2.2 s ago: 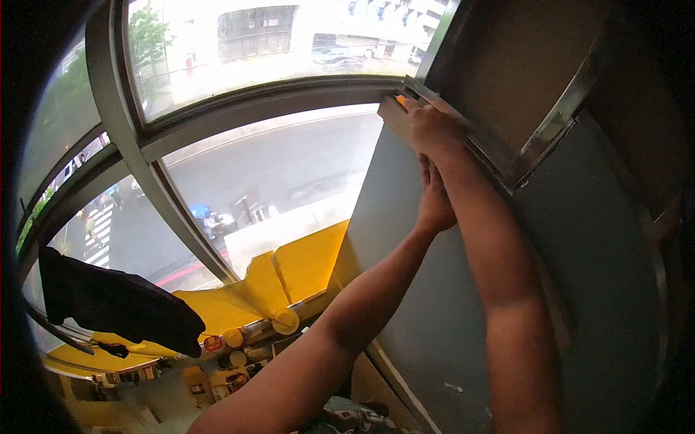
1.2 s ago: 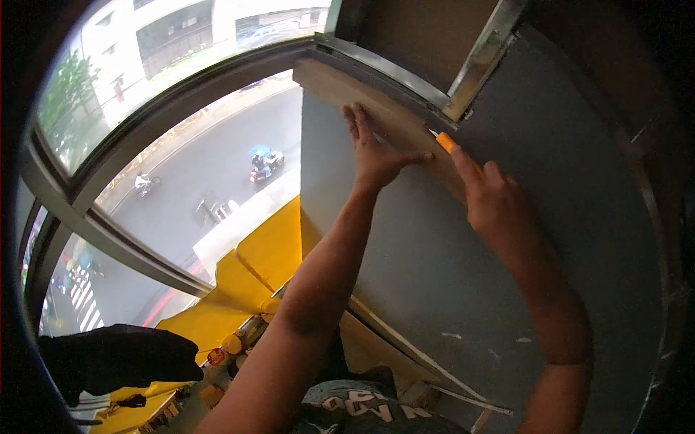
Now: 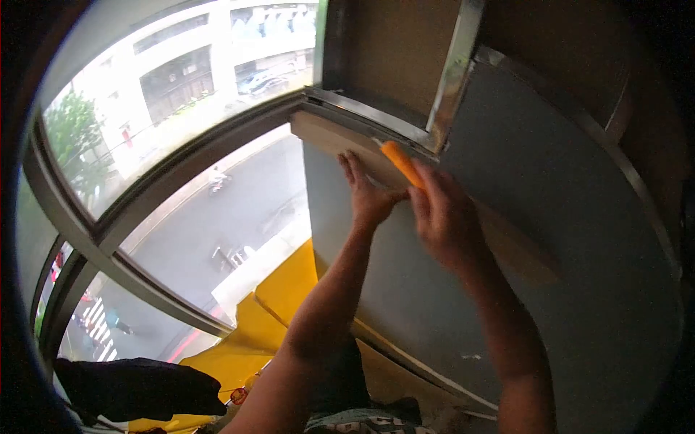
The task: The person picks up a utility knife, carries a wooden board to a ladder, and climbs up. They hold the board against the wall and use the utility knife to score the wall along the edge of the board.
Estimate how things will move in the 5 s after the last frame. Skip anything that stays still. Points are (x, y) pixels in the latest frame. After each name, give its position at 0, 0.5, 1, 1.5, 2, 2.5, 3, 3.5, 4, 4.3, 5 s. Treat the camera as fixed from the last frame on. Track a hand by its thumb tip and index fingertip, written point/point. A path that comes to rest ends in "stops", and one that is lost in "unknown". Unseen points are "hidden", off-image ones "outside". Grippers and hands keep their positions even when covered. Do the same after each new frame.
long wooden board: (400, 179) (407, 168) (403, 166) (415, 156) (385, 171) (425, 181) (432, 192) (439, 199) (438, 199) (431, 198) hidden
orange utility knife: (402, 164) (304, 118) (293, 118) (313, 121) (372, 149) (446, 188) (462, 198) (566, 335) (500, 239) (458, 198) (458, 195)
left hand: (411, 185)/(347, 149) (383, 176)/(367, 162) (394, 174)/(374, 157) (404, 182)/(362, 147) (409, 182)/(340, 151) (418, 190)/(347, 150) (418, 192)/(346, 151) (422, 192)/(349, 152) (420, 191)/(349, 152) (416, 190)/(346, 151) unknown
right hand: (415, 188)/(418, 161) (310, 126)/(319, 114) (300, 123)/(304, 112) (320, 132)/(323, 122) (394, 172)/(382, 142) (469, 222)/(460, 185) (488, 236)/(477, 197) (553, 342)/(555, 334) (505, 267)/(513, 233) (466, 217)/(469, 191) (476, 218)/(476, 191)

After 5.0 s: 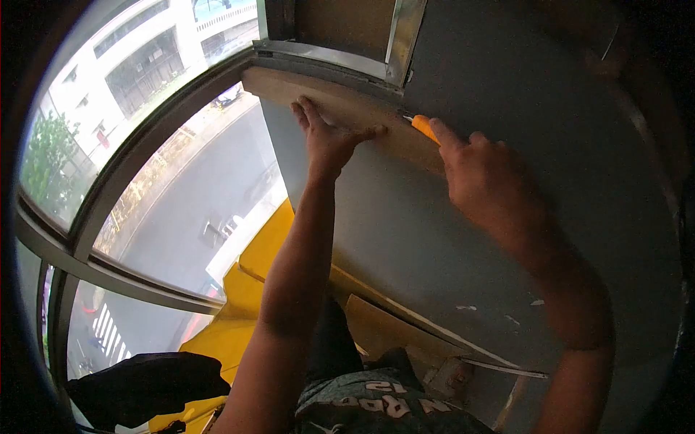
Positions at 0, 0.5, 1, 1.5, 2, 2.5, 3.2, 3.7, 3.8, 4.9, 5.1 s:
long wooden board: hidden hidden (399, 131) (400, 132) (400, 133) (401, 134) (399, 130) (401, 135) (401, 136) (382, 141) (374, 190)
orange utility knife: (426, 128) (446, 142) (429, 130) (430, 131) (438, 144) (415, 124) (438, 146) (416, 123) (428, 128) (563, 258) (543, 293)
right hand: (450, 153)/(449, 122) (467, 165)/(465, 133) (448, 152)/(449, 122) (450, 153)/(449, 126) (460, 173)/(460, 136) (434, 146)/(434, 119) (462, 176)/(457, 137) (436, 147)/(436, 116) (448, 154)/(447, 123) (545, 256)/(549, 248) (523, 283)/(531, 285)

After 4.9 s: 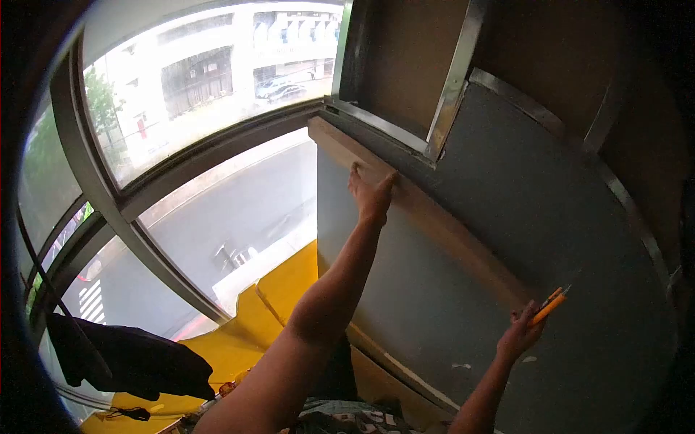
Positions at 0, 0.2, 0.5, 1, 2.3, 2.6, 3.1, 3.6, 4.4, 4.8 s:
long wooden board: (415, 202) (401, 240) (396, 323) (433, 340) (480, 410) (512, 414) (502, 389) (507, 370) (528, 297) (459, 330)
orange utility knife: (548, 307) (532, 341) (503, 402) (481, 379) outside outside outside (559, 433) (573, 415) (504, 426)
left hand: (395, 173)/(352, 164) (390, 219)/(358, 211) (391, 310)/(383, 302) (428, 336)/(434, 329) (484, 394)/(492, 380) (519, 399)/(529, 387) (513, 355)/(519, 363) (511, 329)/(500, 324) (553, 282)/(538, 273) (486, 342)/(471, 323)
right hand: (532, 303)/(538, 300) (514, 331)/(522, 336) (489, 388)/(494, 394) (467, 381)/(478, 371) outside outside outside (553, 424)/(544, 431) (570, 403)/(563, 404) (490, 419)/(487, 417)

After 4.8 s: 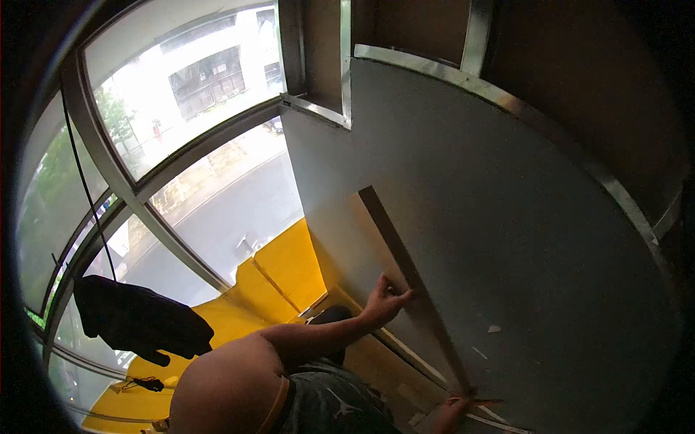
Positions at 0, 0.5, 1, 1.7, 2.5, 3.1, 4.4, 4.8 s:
long wooden board: (413, 288) (369, 287) (348, 239) (366, 151) (365, 149) (355, 158) (354, 144) (353, 143)
orange utility knife: (478, 403) (417, 384) (412, 353) (414, 256) (406, 43) (371, 53) (361, 70) (361, 70)
left hand: (414, 293)/(403, 274) (374, 293)/(365, 274) (344, 263)/(352, 259) (347, 172)/(344, 157) (372, 167)/(353, 144) (370, 200)/(350, 171) (365, 195)/(347, 169) (363, 193)/(345, 168)
right hand: (463, 392)/(462, 390) (412, 370)/(406, 374) (399, 341)/(399, 346) (384, 253)/(397, 257) (385, 83)/(418, 53) (362, 79)/(378, 60) (359, 76)/(370, 69) (362, 74)/(369, 69)

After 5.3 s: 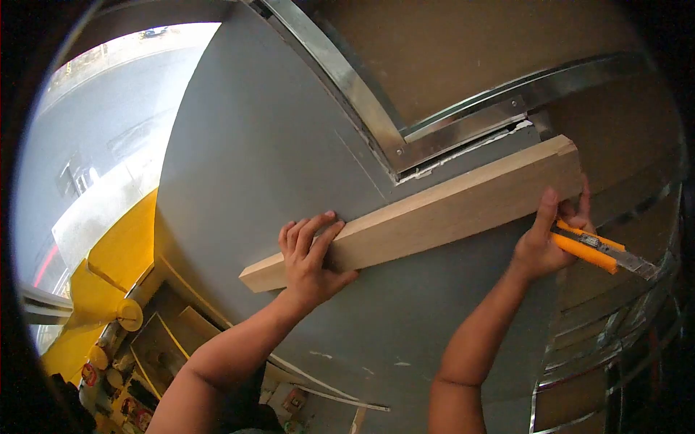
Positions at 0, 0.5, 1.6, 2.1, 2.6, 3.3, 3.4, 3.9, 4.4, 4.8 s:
long wooden board: (413, 224) (414, 226) (430, 224) (434, 229) (424, 222) (436, 217) (436, 217) (444, 220) (430, 216) (435, 217)
orange utility knife: (594, 250) (595, 248) (597, 241) (599, 233) (419, 263) (369, 279) (370, 279) (372, 278) (372, 278) (360, 270)
left hand: (351, 267)/(341, 221) (349, 268)/(344, 225) (352, 284)/(356, 244) (377, 305)/(389, 248) (392, 302)/(381, 249) (385, 287)/(383, 250) (383, 285)/(382, 248) (385, 287)/(388, 250) (386, 288)/(386, 256) (376, 286)/(372, 260)
right hand: (550, 186)/(571, 214) (553, 189)/(572, 215) (552, 189)/(572, 213) (559, 190)/(578, 201) (399, 290)/(413, 270) (502, 227)/(568, 221) (489, 212)/(580, 207) (509, 203)/(555, 176) (431, 244)/(485, 222) (410, 238)/(477, 204)

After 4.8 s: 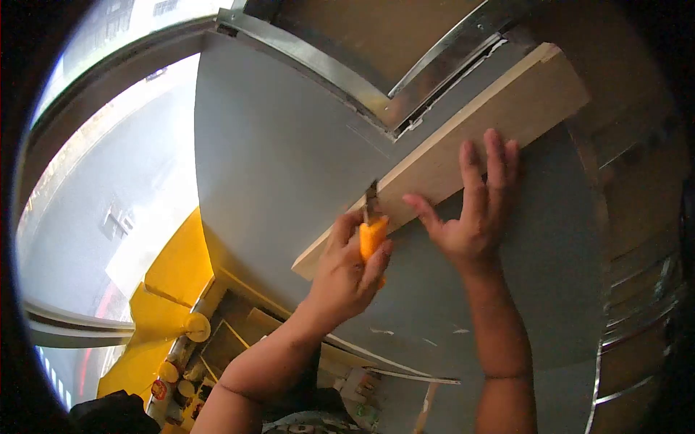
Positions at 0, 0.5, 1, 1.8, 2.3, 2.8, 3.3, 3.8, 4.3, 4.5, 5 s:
long wooden board: (434, 165) (455, 154) (451, 154) (444, 153) (428, 167) (420, 170) (416, 170) (416, 171) (429, 164) (452, 155) (492, 123)
orange utility knife: (372, 232) (450, 97) (483, 81) (450, 106) (409, 145) (380, 173) (362, 190) (356, 197) (368, 156) (462, 76) (484, 75)
left hand: (390, 246)/(385, 221) (436, 117)/(430, 92) (463, 106)/(466, 70) (432, 129)/(438, 96) (388, 171)/(393, 139) (361, 197)/(368, 166) (347, 210)/(353, 181) (342, 217)/(347, 190) (346, 188)/(355, 153) (438, 111)/(438, 75) (466, 106)/(456, 87)

